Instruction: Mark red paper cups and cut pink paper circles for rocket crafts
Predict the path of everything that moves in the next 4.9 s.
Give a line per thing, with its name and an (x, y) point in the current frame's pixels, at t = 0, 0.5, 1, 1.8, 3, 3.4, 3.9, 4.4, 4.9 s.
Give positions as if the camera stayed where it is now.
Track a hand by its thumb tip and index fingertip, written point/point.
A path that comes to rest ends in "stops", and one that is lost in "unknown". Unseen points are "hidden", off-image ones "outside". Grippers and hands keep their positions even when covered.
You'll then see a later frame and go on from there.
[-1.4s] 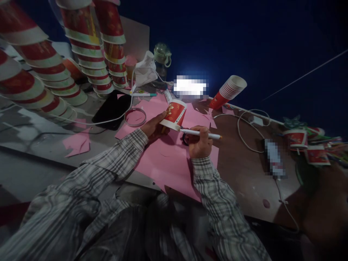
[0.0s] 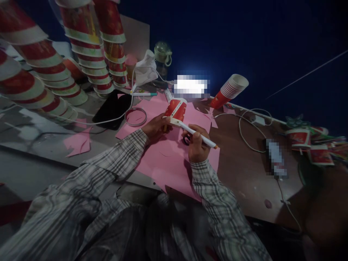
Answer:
white marker with orange end: (199, 136) (203, 135) (202, 134) (200, 135) (204, 135) (200, 135) (206, 131) (196, 134) (193, 137)
right hand: (197, 132)/(189, 126) (203, 130)/(192, 128) (204, 127)/(194, 127) (201, 128)/(192, 128) (202, 130)/(192, 128) (198, 131)/(189, 129) (205, 128)/(203, 118) (191, 133)/(191, 122) (187, 135)/(182, 128)

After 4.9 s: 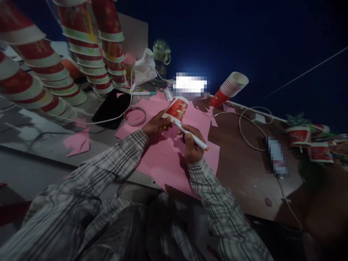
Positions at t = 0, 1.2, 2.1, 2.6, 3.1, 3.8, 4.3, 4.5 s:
white marker with orange end: (192, 136) (202, 132) (201, 132) (203, 130) (199, 133) stops
right hand: (186, 133)/(181, 127) (200, 128)/(192, 125) (196, 129)/(188, 124) (202, 127)/(199, 118) (195, 133)/(190, 122) (194, 129)/(187, 126) (199, 129)/(190, 125) (198, 128)/(190, 126)

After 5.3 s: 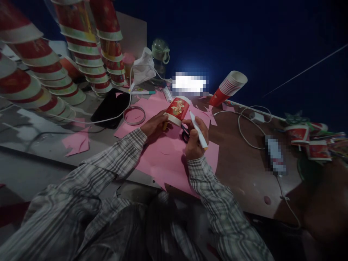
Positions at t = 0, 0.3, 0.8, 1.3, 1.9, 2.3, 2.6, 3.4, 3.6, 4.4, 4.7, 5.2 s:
white marker with orange end: (198, 130) (195, 132) (191, 134) (196, 132) (195, 132) (199, 130) (193, 133) (193, 133) (196, 133) (201, 132) (201, 132) (197, 133)
right hand: (194, 132)/(195, 118) (189, 134)/(189, 122) (187, 132)/(181, 126) (194, 128)/(187, 125) (194, 128)/(187, 125) (197, 130)/(194, 119) (189, 133)/(187, 122) (190, 130)/(185, 124) (193, 129)/(186, 124) stops

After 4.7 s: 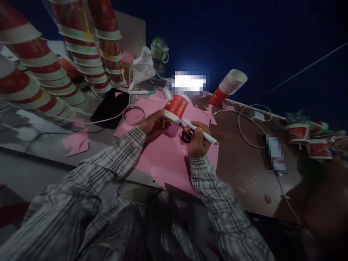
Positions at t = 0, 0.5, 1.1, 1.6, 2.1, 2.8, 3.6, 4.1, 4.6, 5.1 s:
red paper cup with gold print: (176, 109) (176, 109) (176, 109) (175, 109) (173, 106) (173, 108) (177, 113) (179, 117) (179, 119) (178, 119)
white marker with orange end: (201, 131) (197, 133) (206, 128) (198, 129) (195, 135) (201, 131) (201, 137) (199, 138) (194, 138) (194, 138)
right hand: (198, 129)/(190, 124) (197, 129)/(188, 125) (204, 125)/(200, 117) (193, 130)/(193, 117) (191, 134)/(185, 127) (197, 128)/(191, 122) (193, 131)/(194, 121) (194, 135)/(189, 123) (187, 134)/(188, 123) (187, 133)/(187, 123)

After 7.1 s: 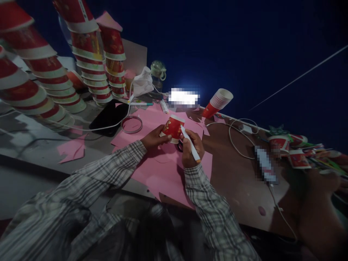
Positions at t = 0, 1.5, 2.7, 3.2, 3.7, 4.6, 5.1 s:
right hand: (185, 139)/(184, 131) (183, 140)/(183, 132) (181, 139)/(182, 130) (185, 139)/(186, 131) (182, 139)/(183, 130) (186, 137)/(192, 127) (185, 139)/(188, 129)

